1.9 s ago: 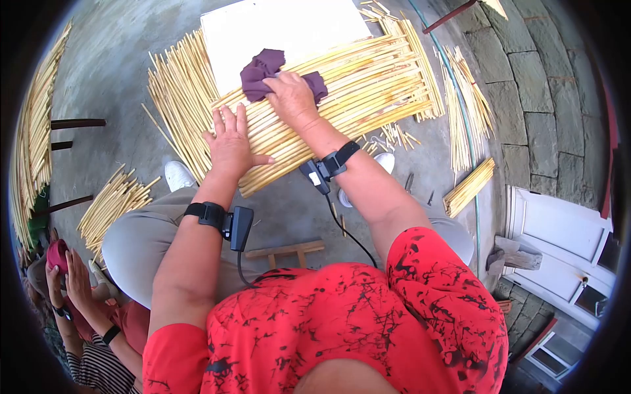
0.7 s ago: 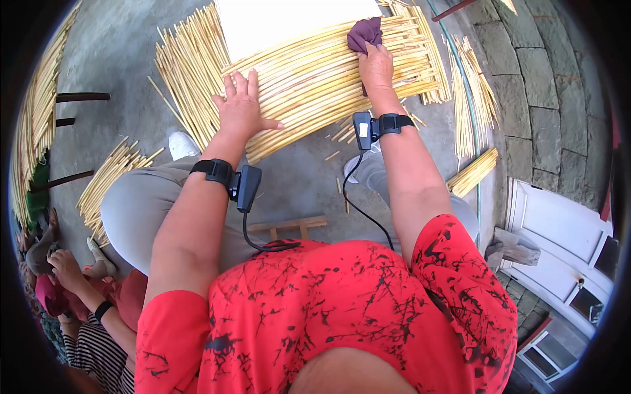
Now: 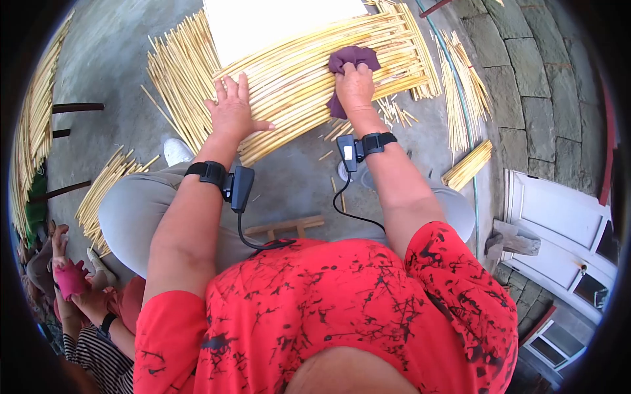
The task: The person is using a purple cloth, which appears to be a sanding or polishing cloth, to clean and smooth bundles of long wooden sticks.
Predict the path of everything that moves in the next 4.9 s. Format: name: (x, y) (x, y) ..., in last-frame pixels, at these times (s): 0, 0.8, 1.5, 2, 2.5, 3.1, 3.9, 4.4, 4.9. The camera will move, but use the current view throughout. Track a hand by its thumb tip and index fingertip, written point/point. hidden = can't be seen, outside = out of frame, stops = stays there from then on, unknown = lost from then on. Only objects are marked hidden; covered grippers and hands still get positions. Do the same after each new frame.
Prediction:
purple cloth: (351, 65) (316, 69) (329, 69) (311, 106) (267, 103) (272, 102) (339, 60) (330, 134) (339, 108)
left hand: (270, 127)/(241, 71) (269, 125)/(240, 71) (270, 124)/(239, 71) (269, 124)/(241, 70) (269, 126)/(239, 71) (268, 125)/(239, 70) (269, 127)/(239, 71) (264, 108)/(239, 68) (232, 78)/(230, 60)
right hand: (337, 74)/(342, 69) (308, 81)/(310, 79) (326, 81)/(326, 80) (317, 81)/(304, 81) (277, 116)/(271, 101) (279, 101)/(285, 92) (346, 51)/(350, 48) (326, 118)/(321, 114) (341, 91)/(340, 88)

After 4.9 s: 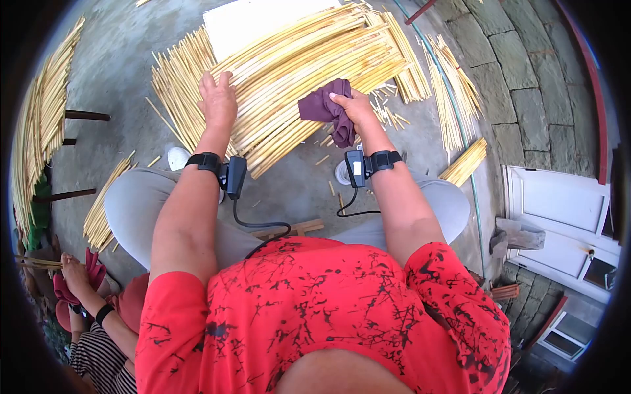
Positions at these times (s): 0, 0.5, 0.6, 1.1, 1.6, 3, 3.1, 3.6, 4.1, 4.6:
purple cloth: (329, 108) (323, 102) (323, 102) (279, 68) (260, 83) (269, 112) (295, 91) (364, 108) (344, 93) (258, 97)
bundle of long wooden sticks: (304, 79) (294, 75) (293, 74) (294, 70) (297, 69) hidden hidden (296, 78) (286, 61) (288, 56)
left hand: (231, 85)/(229, 69) (242, 97)/(235, 77) (262, 118)/(246, 86) (270, 134)/(241, 89) (271, 134)/(242, 89) unknown
right hand: (330, 92)/(330, 91) (326, 88)/(337, 84) (326, 86)/(337, 83) (286, 67)/(284, 58) (269, 81)/(272, 72) (280, 117)/(278, 102) (303, 98)/(303, 84) (374, 86)/(365, 85) (345, 74)/(346, 75) (268, 100)/(267, 83)

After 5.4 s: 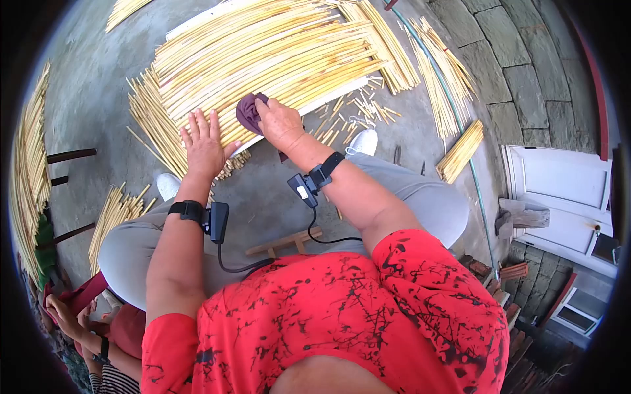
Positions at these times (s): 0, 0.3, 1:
purple cloth: (252, 112) (356, 69) (296, 96)
right hand: (264, 116)/(263, 95) (358, 65)/(361, 65) (304, 99)/(309, 93)

